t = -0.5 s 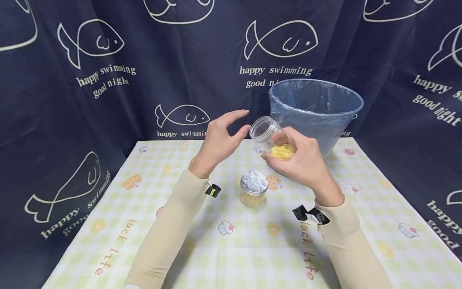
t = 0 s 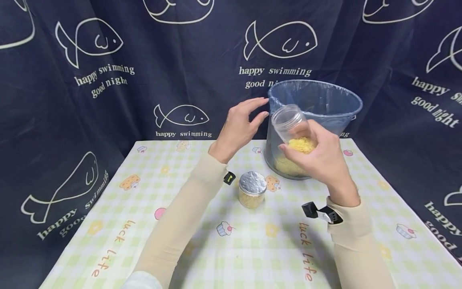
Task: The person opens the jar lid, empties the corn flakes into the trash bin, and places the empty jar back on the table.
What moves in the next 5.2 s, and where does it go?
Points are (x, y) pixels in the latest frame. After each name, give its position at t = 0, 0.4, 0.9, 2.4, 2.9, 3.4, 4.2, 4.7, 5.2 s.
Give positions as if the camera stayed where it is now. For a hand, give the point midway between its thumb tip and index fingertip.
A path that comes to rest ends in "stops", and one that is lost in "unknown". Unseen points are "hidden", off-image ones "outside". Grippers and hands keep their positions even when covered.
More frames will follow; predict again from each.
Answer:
small open clear plastic jar: (295, 132) (318, 124) (324, 123) (343, 98) (358, 87) (349, 85) (344, 88) stops
left hand: (272, 106) (289, 105) (302, 110) stops
right hand: (292, 141) (311, 135) (317, 134) (338, 109) (358, 97) (357, 94) stops

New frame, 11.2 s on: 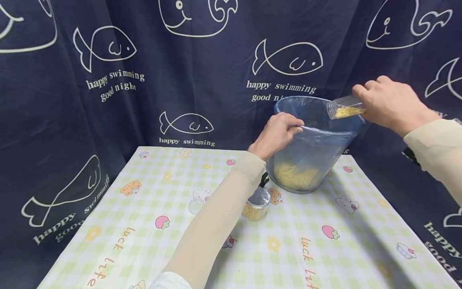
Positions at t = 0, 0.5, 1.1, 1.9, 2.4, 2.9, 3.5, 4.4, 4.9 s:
small open clear plastic jar: (346, 107) (347, 107) (345, 106) (344, 105) (344, 105) (350, 114) (345, 112) (354, 117) (343, 110)
right hand: (370, 103) (371, 101) (370, 96) (366, 91) (363, 90) (368, 99) (360, 96) (370, 101) (360, 95)

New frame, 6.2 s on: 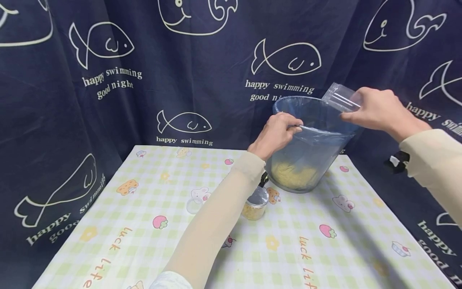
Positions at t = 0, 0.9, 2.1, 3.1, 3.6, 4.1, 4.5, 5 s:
small open clear plastic jar: (344, 100) (357, 111) (332, 164) (296, 176) (268, 183) (239, 188) (222, 190) (220, 197)
left hand: (308, 127) (308, 127) (309, 126) (269, 134) (237, 151) (210, 168) (199, 178) (195, 189)
right hand: (354, 110) (344, 122) (313, 170) (282, 184) (257, 187) (230, 190) (219, 198) (216, 203)

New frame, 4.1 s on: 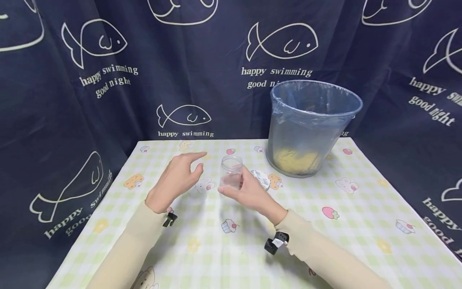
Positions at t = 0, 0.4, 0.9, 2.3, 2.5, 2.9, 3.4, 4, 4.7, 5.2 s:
small open clear plastic jar: (231, 177) (216, 178) (217, 184) stops
left hand: (208, 159) (198, 170) (195, 180) (208, 164) (213, 162) (227, 159) (249, 161) (263, 174) (265, 185) (264, 187)
right hand: (228, 180) (218, 188) (217, 193) (230, 187) (242, 182) (271, 171) (279, 176) (268, 186) (262, 193) (261, 192)

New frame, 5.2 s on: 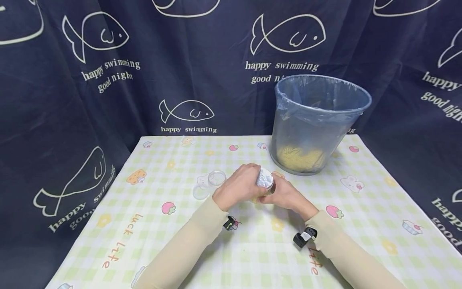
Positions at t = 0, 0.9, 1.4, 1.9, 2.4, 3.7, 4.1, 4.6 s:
corn flake jar with silver lid: (263, 184) (270, 166) (264, 157) (259, 154) (256, 155) (256, 164) stops
left hand: (267, 185) (272, 161) (263, 149) (257, 146) (255, 145) (252, 150) stops
right hand: (264, 190) (272, 171) (270, 159) (268, 155) (264, 157) (259, 165) stops

